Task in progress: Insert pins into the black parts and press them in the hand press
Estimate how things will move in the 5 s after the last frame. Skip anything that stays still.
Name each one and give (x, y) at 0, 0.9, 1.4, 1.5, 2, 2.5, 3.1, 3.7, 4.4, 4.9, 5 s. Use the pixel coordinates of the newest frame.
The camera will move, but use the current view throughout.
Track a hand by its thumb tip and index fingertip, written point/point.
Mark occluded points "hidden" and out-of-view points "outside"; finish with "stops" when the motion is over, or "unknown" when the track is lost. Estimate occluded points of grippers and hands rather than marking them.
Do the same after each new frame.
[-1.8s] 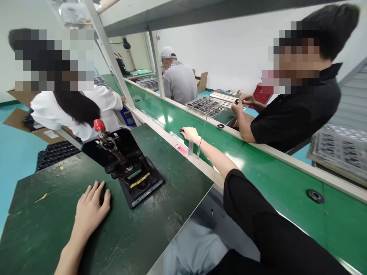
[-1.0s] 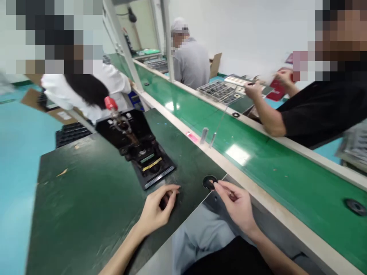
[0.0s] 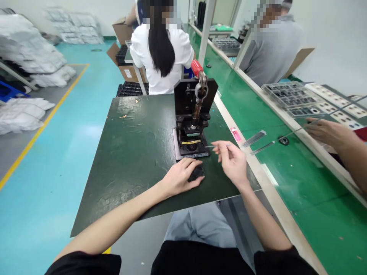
thin metal pin tool: (211, 147) (200, 142) (220, 164) (218, 163) (213, 166) (230, 161) (209, 164) (210, 164) (213, 161) (206, 163) (206, 164)
right hand: (219, 145)/(211, 147) (196, 141)/(195, 145) (210, 167)/(209, 171) (208, 165)/(208, 170) (207, 168)/(206, 172) (219, 161)/(215, 163) (213, 165)/(206, 158) (212, 164)/(216, 155) (209, 163)/(208, 169) (206, 165)/(205, 171) (206, 165)/(205, 171)

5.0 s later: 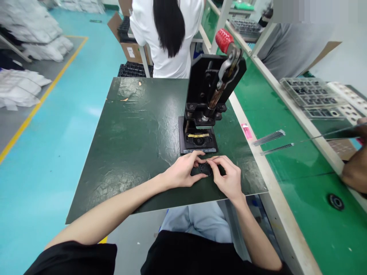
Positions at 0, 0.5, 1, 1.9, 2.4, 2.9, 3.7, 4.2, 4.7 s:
black round plastic part: (204, 169) (202, 169) (201, 168) (196, 139) (201, 140) (201, 140) (201, 140) (197, 139) (237, 169)
press lever with red grip: (224, 40) (224, 40) (224, 40) (224, 40) (224, 40) (227, 49) (232, 66) (222, 37) (222, 37)
thin metal pin tool: (211, 160) (209, 161) (208, 160) (247, 169) (246, 170) (247, 165) hidden hidden hidden
left hand: (206, 177)/(205, 157) (205, 176)/(204, 156) (204, 176)/(202, 155) (197, 144)/(188, 130) (191, 138)/(181, 123) unknown
right hand: (211, 161)/(209, 167) (210, 162)/(208, 169) (207, 161)/(207, 169) (246, 170)/(244, 165) (246, 171)/(245, 164) (246, 169)/(241, 163) (230, 165)/(229, 162) (189, 138)/(200, 136) (229, 169)/(230, 160)

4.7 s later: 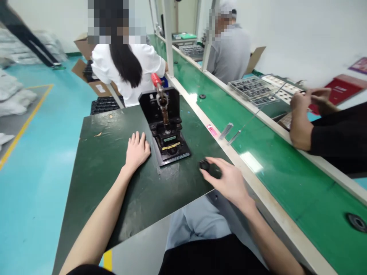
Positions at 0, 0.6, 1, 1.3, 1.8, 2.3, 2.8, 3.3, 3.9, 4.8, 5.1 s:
black round plastic part: (207, 166) (271, 119) (267, 118) hidden hidden hidden hidden hidden hidden hidden hidden
black round plastic part: (202, 96) (202, 96) (202, 96) (202, 96) (202, 96) (202, 96) (214, 107) (254, 123) (192, 166) (176, 175) (173, 178)
thin metal pin tool: hidden hidden hidden hidden hidden hidden hidden hidden hidden (208, 156) (179, 146)
left hand: (146, 143)/(143, 134) (142, 142)/(141, 135) (143, 142)/(142, 134) (144, 144)/(142, 135) (143, 144)/(141, 135) (142, 146)/(141, 136) (142, 147)/(142, 138) (147, 150)/(152, 149) (191, 167)/(194, 162) (194, 177)/(186, 164) (197, 183)/(195, 169)
right hand: (206, 167)/(206, 159) (266, 122)/(269, 120) (264, 121)/(267, 119) (241, 141)/(238, 142) (244, 148)/(241, 149) (237, 135)/(236, 137) (210, 110)/(211, 107) (250, 126)/(247, 137) (198, 171)/(196, 180) (209, 151)/(203, 155) (175, 144)/(176, 146)

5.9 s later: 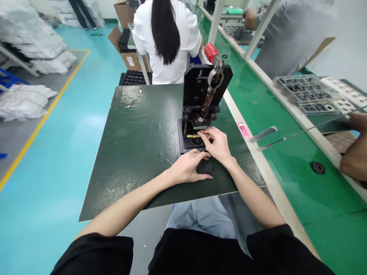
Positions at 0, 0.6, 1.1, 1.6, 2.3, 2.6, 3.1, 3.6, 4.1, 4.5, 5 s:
thin metal pin tool: (202, 133) (222, 157) (217, 158) (234, 152) (218, 141) (204, 135) (203, 134) (222, 139) (215, 159) (213, 160) (252, 156)
right hand: (199, 131)/(200, 137) (216, 160)/(217, 166) (214, 160)/(214, 168) (225, 154)/(223, 159) (212, 141)/(212, 139) (203, 132)/(201, 134) (203, 133)/(200, 134) (217, 141)/(215, 145) (214, 160)/(212, 163) (212, 161)/(209, 167) (247, 156)/(241, 154)

